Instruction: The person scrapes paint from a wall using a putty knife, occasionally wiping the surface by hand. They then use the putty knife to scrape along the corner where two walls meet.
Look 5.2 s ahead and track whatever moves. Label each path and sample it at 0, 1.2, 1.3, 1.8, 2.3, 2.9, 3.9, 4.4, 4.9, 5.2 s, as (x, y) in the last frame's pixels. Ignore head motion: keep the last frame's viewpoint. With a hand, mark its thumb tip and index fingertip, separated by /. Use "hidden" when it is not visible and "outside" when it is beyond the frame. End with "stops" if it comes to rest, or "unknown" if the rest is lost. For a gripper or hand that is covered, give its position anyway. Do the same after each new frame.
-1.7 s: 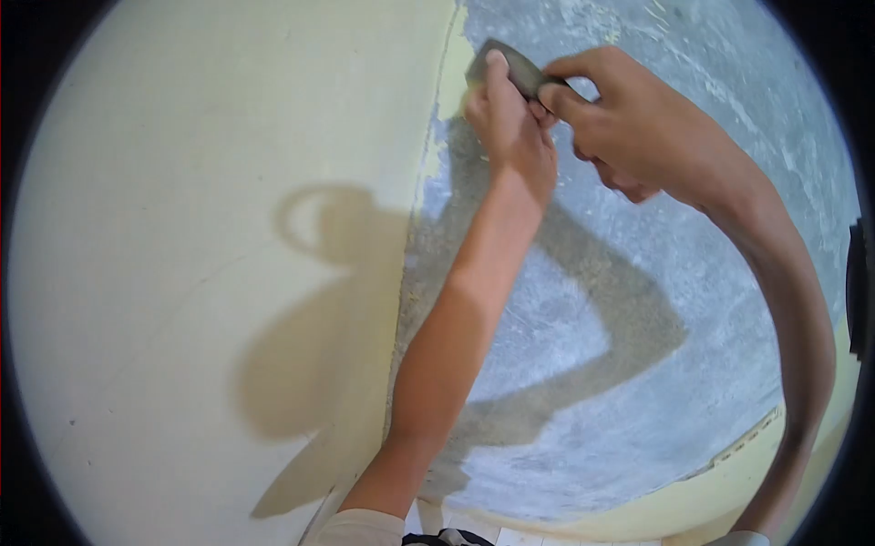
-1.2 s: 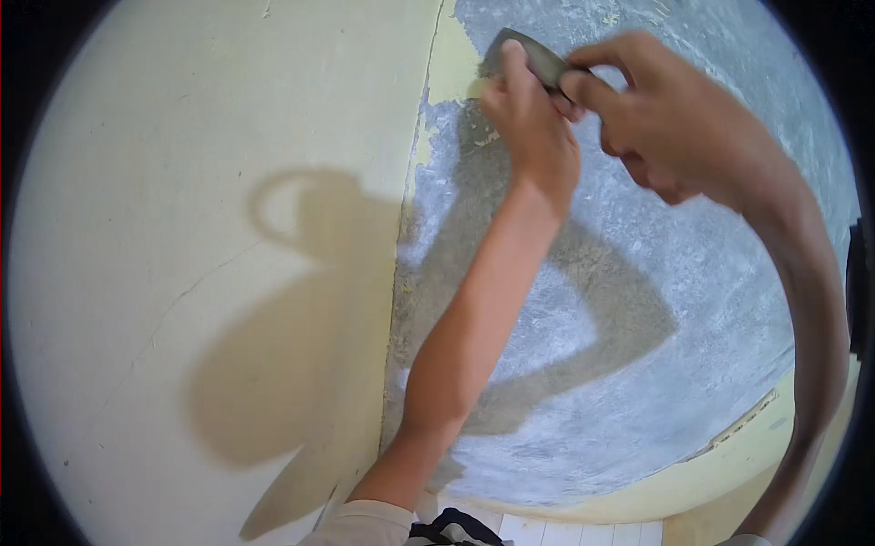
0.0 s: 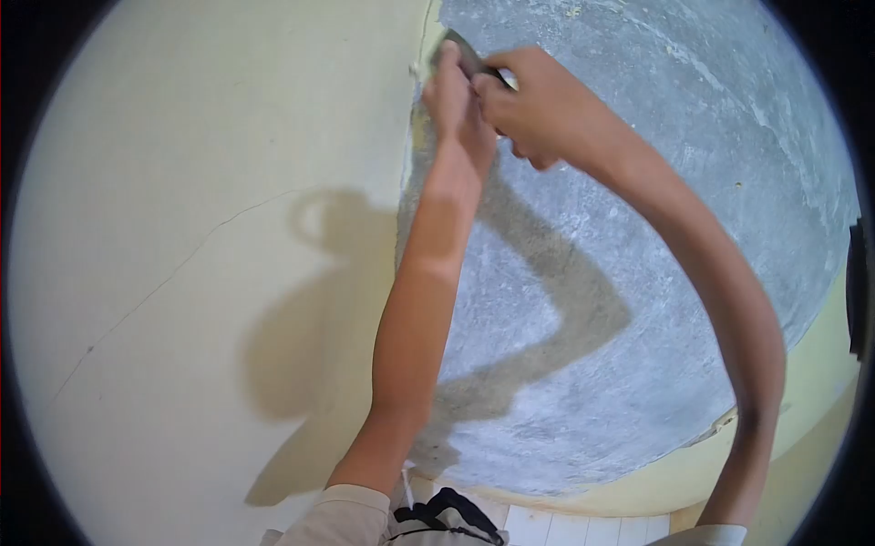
metal putty knife with black handle: (485, 71) (541, 458) (552, 462) (539, 397) (523, 95) (506, 74) (509, 102) (504, 93) (490, 73) (493, 91)
left hand: (455, 50)/(473, 74) (491, 391)/(490, 375) (459, 477)/(452, 468) (478, 484)/(478, 476) (396, 510)/(397, 501) (404, 485)/(407, 474) (401, 498)/(405, 488) (397, 496)/(402, 484) (397, 500)/(402, 488) (389, 500)/(393, 489)
right hand: (479, 83)/(498, 113) (540, 475)/(541, 460) (552, 479)/(551, 464) (561, 422)/(555, 393) (545, 128)/(520, 97) (517, 111)/(514, 131) (530, 141)/(522, 128) (517, 130)/(515, 123) (492, 108)/(494, 120) (500, 137)/(492, 122)

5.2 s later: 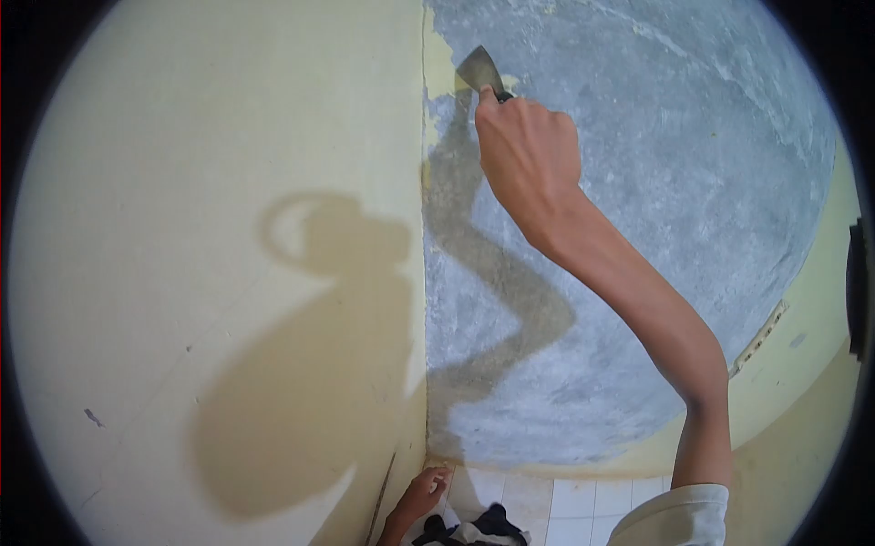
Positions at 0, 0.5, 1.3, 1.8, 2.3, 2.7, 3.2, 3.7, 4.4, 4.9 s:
metal putty knife with black handle: (498, 90) (499, 81) (483, 66) (486, 65) (500, 80) (487, 74) (494, 81) (483, 75) stops
left hand: (447, 482)/(449, 471) (446, 477)/(449, 465) (456, 482)/(458, 470) (445, 491)/(447, 479) (440, 489)/(442, 477) (438, 485)/(441, 474) (427, 493)/(429, 482) (415, 497)/(415, 485) (421, 503)/(420, 489) (427, 508)/(428, 495)
right hand: (509, 128)/(501, 115) (502, 108)/(503, 119) (492, 97)/(489, 103) (487, 95)/(489, 109) (502, 104)/(500, 96) (498, 99)/(493, 88) (510, 121)/(501, 102) (476, 89)/(480, 106) (482, 93)/(479, 106) (479, 98)/(481, 115)

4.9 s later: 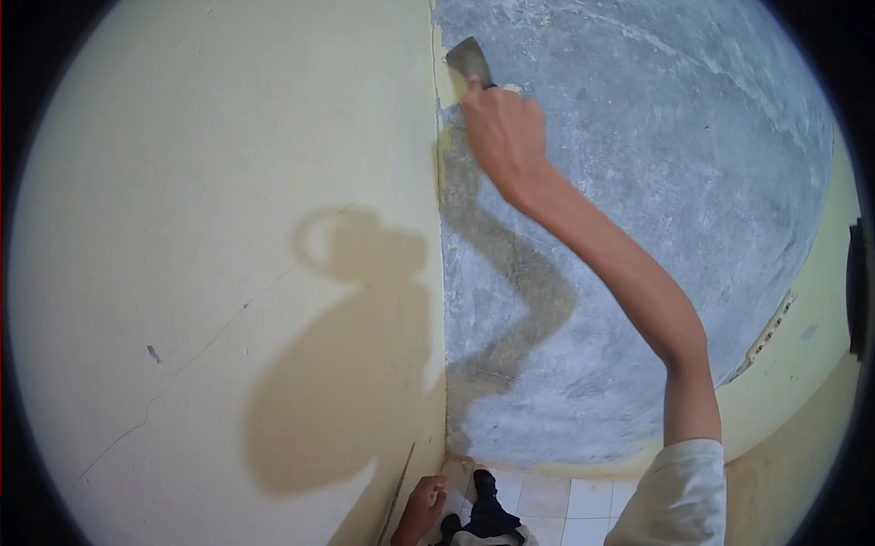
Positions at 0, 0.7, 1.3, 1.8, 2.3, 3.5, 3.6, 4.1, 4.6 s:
metal putty knife with black handle: (484, 81) (479, 75) (478, 67) (522, 142) (493, 486) (526, 101) (522, 103) (502, 96) (504, 91)
left hand: (444, 496)/(445, 483) (448, 482)/(448, 469) (464, 472)/(465, 459) (454, 481)/(455, 470) (520, 212)/(504, 171) (489, 70)/(519, 77) (489, 76)/(517, 83) (472, 78)/(491, 86) (470, 70)/(494, 86)
right hand: (485, 106)/(488, 121) (476, 103)/(470, 110) (495, 108)/(492, 117) (534, 180)/(517, 148) (497, 498)/(494, 480) (552, 132)/(536, 102) (544, 134)/(525, 105) (519, 133)/(492, 98) (529, 128)/(498, 92)

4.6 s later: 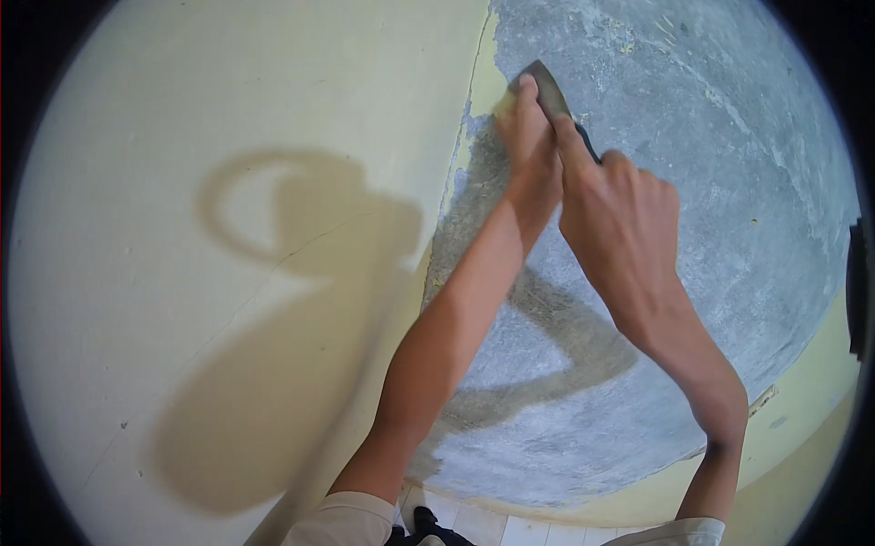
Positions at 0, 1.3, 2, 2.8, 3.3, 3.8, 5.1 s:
metal putty knife with black handle: (565, 117) (566, 130) (564, 129) (568, 130) (556, 103) (552, 124) (566, 431)
left hand: (524, 78)/(548, 107) (526, 82)/(548, 110) (524, 83)/(544, 113) (523, 80)/(546, 106) (519, 69)/(538, 83) (510, 74)/(533, 98) (571, 122)/(541, 64)
right hand: (589, 177)/(563, 117) (586, 182)/(567, 133) (576, 182)/(559, 133) (582, 175)/(573, 143) (579, 155)/(573, 125) (574, 185)/(571, 149) (564, 450)/(571, 433)

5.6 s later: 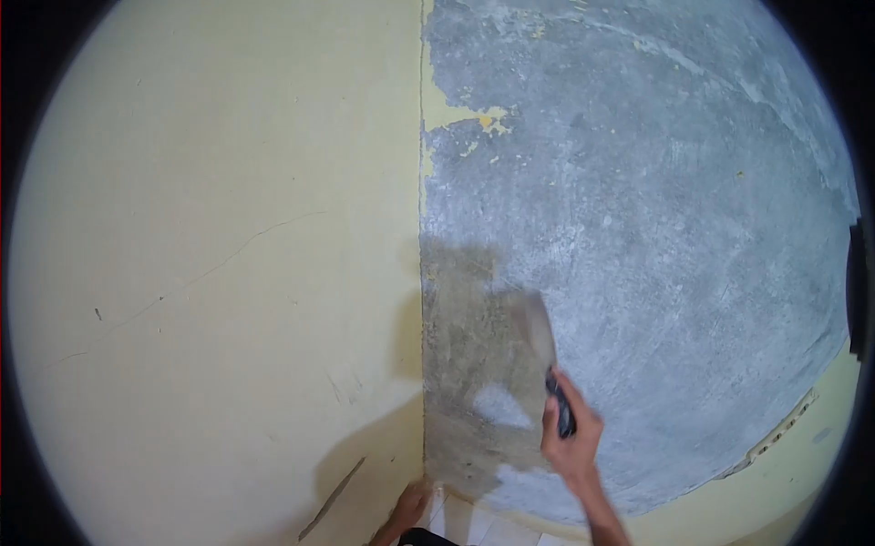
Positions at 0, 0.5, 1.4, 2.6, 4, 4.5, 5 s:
metal putty knife with black handle: (551, 370) (445, 98) (418, 93) (431, 104) (420, 84) (426, 79) (515, 465)
left hand: (426, 496)/(431, 488) (388, 492)/(394, 484) (373, 496)/(382, 489) (384, 519)/(394, 514) (393, 505)/(401, 501) (393, 507)/(402, 500) (400, 401)/(400, 378)
right hand: (553, 398)/(560, 369) (465, 153)/(454, 107) (426, 142)/(424, 131) (439, 147)/(435, 148) (433, 129)/(431, 131) (441, 130)/(436, 124) (510, 477)/(518, 468)

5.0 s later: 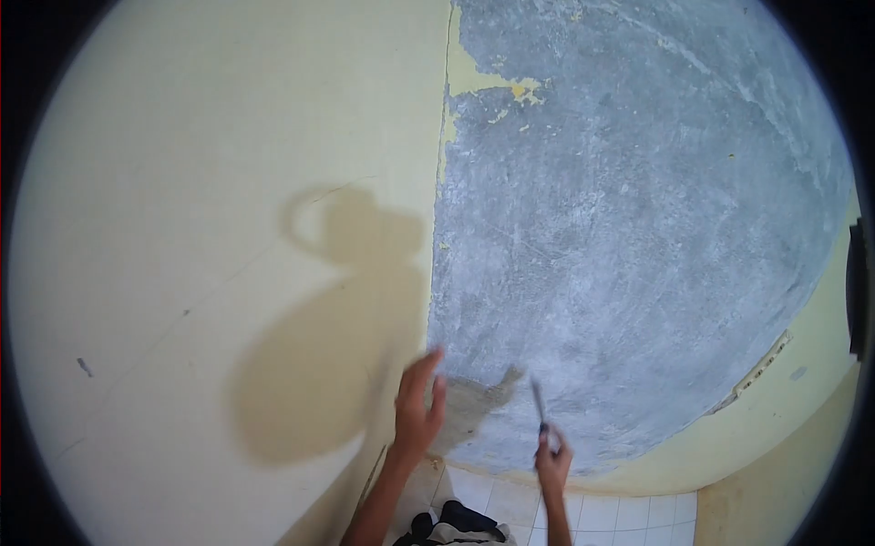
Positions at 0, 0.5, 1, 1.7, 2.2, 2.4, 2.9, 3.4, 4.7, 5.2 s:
metal putty knife with black handle: (543, 422) (555, 401) (555, 391) (478, 173) (467, 166) (479, 160) (480, 138) (475, 150) (484, 156) (481, 127)
left hand: (441, 378)/(438, 354) (552, 126)/(503, 89) (480, 121)/(469, 100) (469, 119)/(482, 143) (472, 120)/(482, 134) (469, 110)/(494, 132) (471, 91)/(494, 111) (463, 100)/(490, 119) (466, 112)/(494, 132) (464, 79)/(487, 99)
right hand: (543, 434)/(545, 424) (556, 415)/(558, 401) (560, 406)/(559, 390) (479, 186)/(469, 195) (458, 173)/(454, 200) (471, 172)/(471, 199) (474, 153)/(478, 181) (470, 166)/(472, 194) (480, 172)/(482, 202) (476, 138)/(483, 169)

